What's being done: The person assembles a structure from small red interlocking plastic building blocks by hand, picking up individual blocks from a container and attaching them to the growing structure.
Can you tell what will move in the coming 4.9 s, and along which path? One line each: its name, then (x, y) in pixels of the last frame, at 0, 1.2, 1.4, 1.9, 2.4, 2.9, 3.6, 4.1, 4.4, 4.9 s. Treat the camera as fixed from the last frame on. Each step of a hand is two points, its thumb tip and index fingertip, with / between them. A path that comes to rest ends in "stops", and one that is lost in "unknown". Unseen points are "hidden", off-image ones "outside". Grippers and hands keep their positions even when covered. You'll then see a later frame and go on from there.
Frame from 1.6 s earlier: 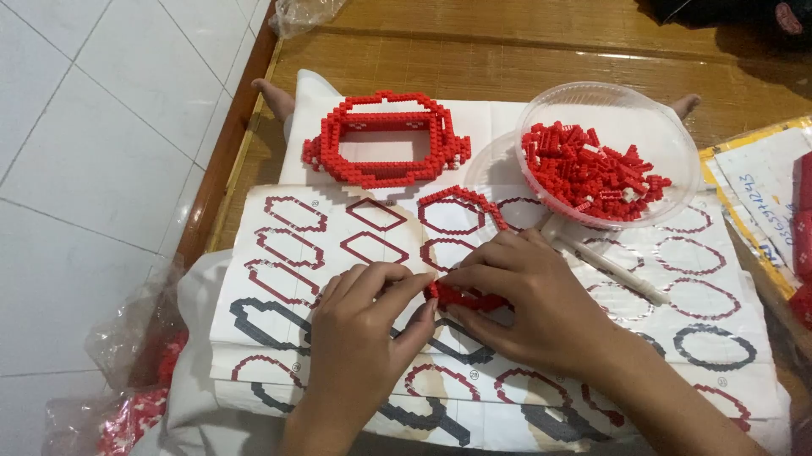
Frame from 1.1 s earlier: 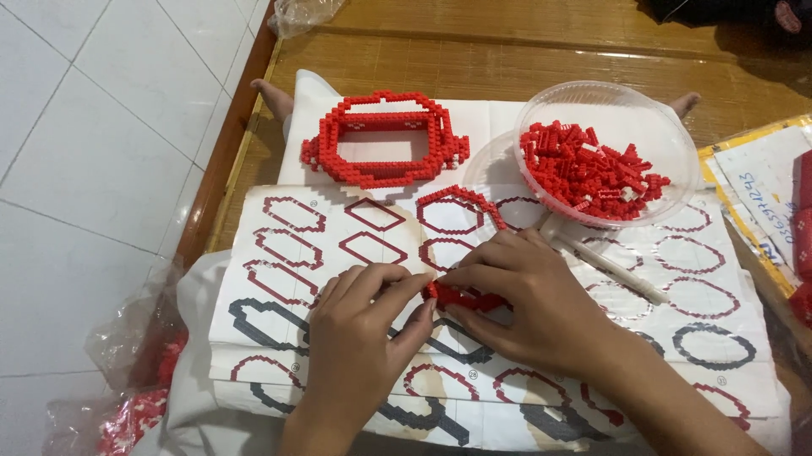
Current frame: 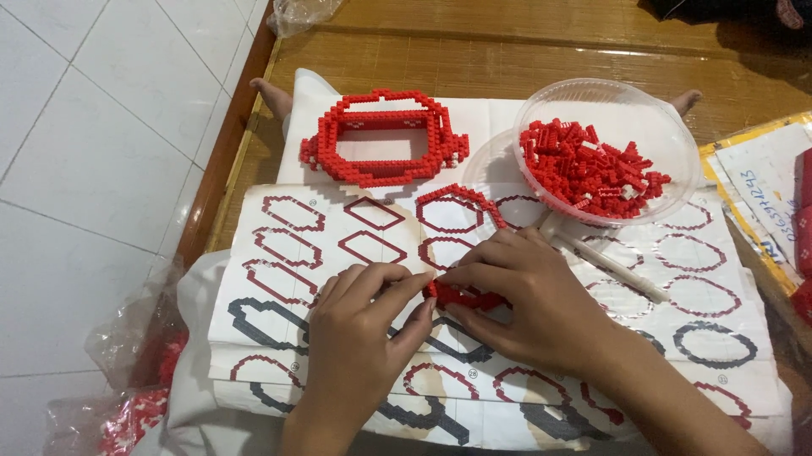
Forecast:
curved red block strip: (497, 223) (498, 226) (500, 229) (501, 229) (501, 230) (508, 245) stops
left hand: (426, 307)/(429, 275) (422, 302)/(422, 299) (425, 305)/(424, 290) (429, 302)/(419, 299) (432, 308)/(416, 297) (433, 307)/(424, 293) stops
right hand: (455, 315)/(445, 292) (455, 322)/(442, 287) (467, 340)/(470, 251) (466, 327)/(503, 241) (468, 322)/(503, 252) (684, 221)/(695, 255) (629, 164)/(628, 145) (588, 195)/(571, 184) (568, 197)/(552, 181) (583, 179)/(579, 158)

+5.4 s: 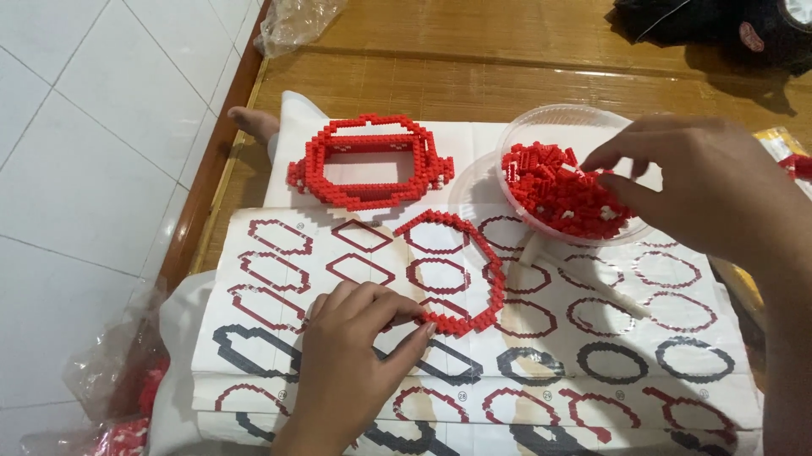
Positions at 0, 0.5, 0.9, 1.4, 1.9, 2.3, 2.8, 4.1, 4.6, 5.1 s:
right hand: (619, 186)/(602, 168) (599, 203)/(584, 210) (573, 209)/(555, 203) (649, 165)/(602, 154) (557, 239)/(550, 149) (561, 228)/(556, 155) (558, 210)/(543, 157) (610, 143)/(567, 135) (636, 163)/(586, 150) (598, 180)/(578, 160)

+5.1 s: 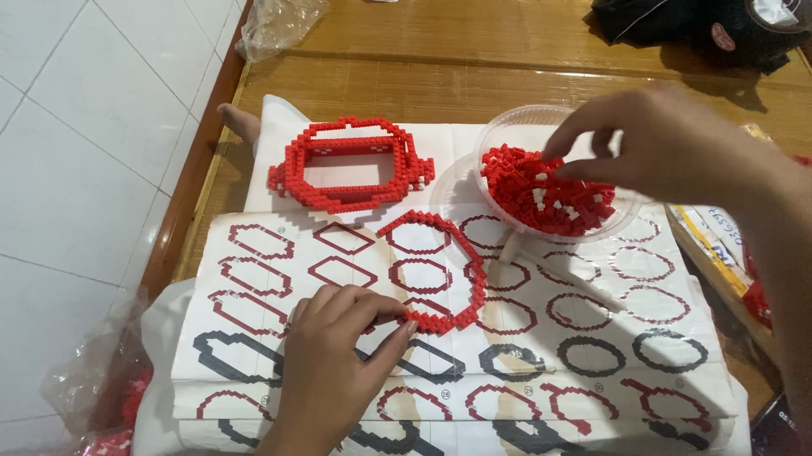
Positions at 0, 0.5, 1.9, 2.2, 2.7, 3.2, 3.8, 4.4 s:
curved red block strip: (476, 265) (473, 264) (445, 244) (445, 244) (470, 258) (476, 253) (476, 251) (470, 247)
small red block: hidden hidden (418, 311) (409, 300) (392, 292) (391, 297) (398, 301) (399, 301)
left hand: (410, 330)/(405, 318) (408, 331)/(402, 317) (412, 333)/(416, 303) (404, 314)/(402, 299) (382, 302)/(393, 291) (379, 304)/(385, 299) (390, 311)/(400, 293) (387, 310)/(393, 301)
right hand: (578, 178)/(558, 159) (527, 204)/(509, 195) (438, 323)/(427, 302) (426, 307)/(422, 301) (467, 332)/(471, 312) (463, 341)/(472, 303) (463, 344)/(471, 305) (458, 339)/(464, 301)

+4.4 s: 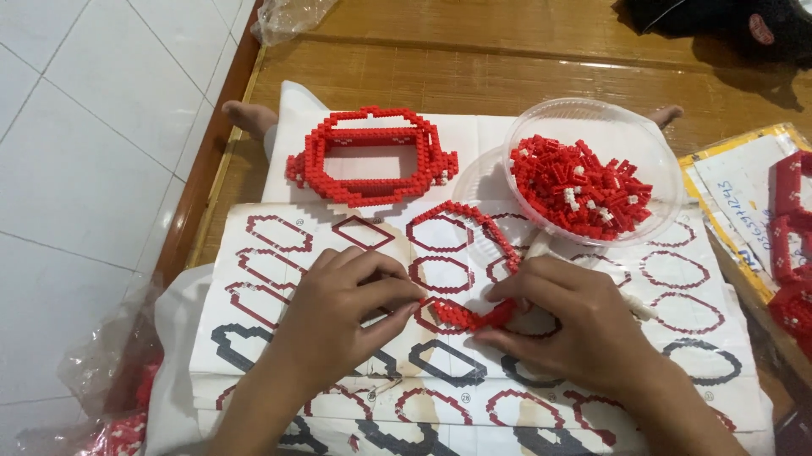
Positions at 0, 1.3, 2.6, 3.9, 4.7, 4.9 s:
curved red block strip: (507, 251) (477, 246) stops
small red block: (422, 303) (444, 320) (406, 307) (442, 318) stops
left hand: (410, 311)/(416, 303) (434, 328)/(439, 315) (397, 317)/(406, 304) (426, 328)/(433, 317) (429, 331)/(436, 318) (431, 334)/(438, 320)
right hand: (482, 343)/(490, 304) (475, 341)/(461, 312) (479, 338)/(479, 280) (464, 340)/(461, 315) (467, 338)/(456, 319) (467, 338)/(455, 318)

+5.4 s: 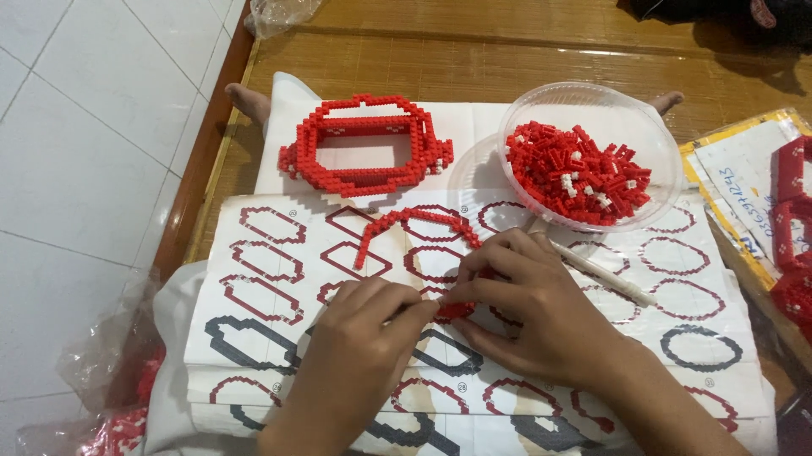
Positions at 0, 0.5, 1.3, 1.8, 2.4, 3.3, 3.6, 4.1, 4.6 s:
curved red block strip: (472, 237) (470, 240) (481, 248) (481, 248) (481, 248) (481, 248) (479, 241) (505, 253) (495, 238)
small red block: hidden hidden hidden hidden (549, 222) (442, 321) (418, 308) (423, 297) (419, 300)
left hand: (421, 326)/(434, 307) (425, 346)/(430, 303) (418, 349)/(429, 308) (420, 346)/(428, 310) (422, 341)/(435, 304) (445, 345)/(437, 325) (410, 330)/(421, 318) (404, 314)/(416, 293) (404, 319)/(412, 299)
right hand: (460, 326)/(449, 307) (459, 326)/(445, 308) (589, 207)/(563, 194) (574, 214)/(555, 210) (574, 240)/(569, 226) (463, 346)/(447, 329) (482, 309)/(465, 293) (445, 336)/(447, 310) (439, 319)/(429, 303)

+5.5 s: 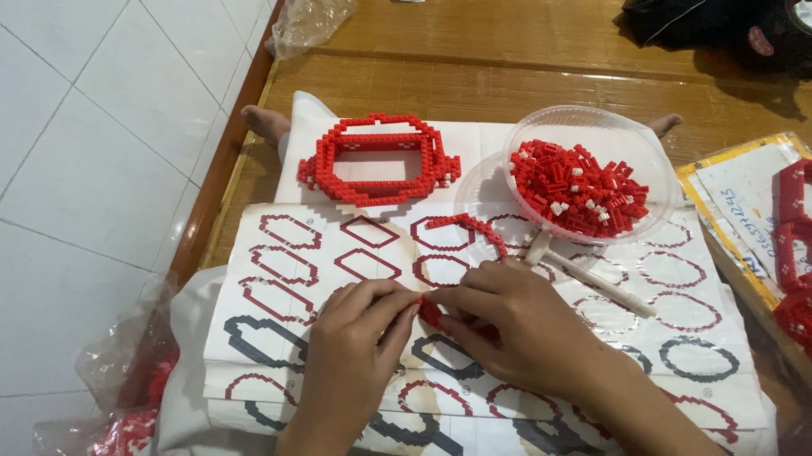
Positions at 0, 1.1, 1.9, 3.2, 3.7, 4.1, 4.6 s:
curved red block strip: (500, 248) (500, 247) (502, 245) (544, 279) stops
left hand: (412, 314)/(418, 297) (409, 314)/(417, 294) (415, 311)/(420, 296) (430, 351)/(447, 305) (416, 364)/(449, 310) (414, 372)/(444, 307) (399, 307)/(405, 278)
right hand: (444, 324)/(432, 303) (445, 322)/(432, 302) (446, 322)/(435, 307) (578, 198)/(553, 178) (570, 192)/(561, 176) (582, 179)/(578, 160) (506, 304)/(490, 284)

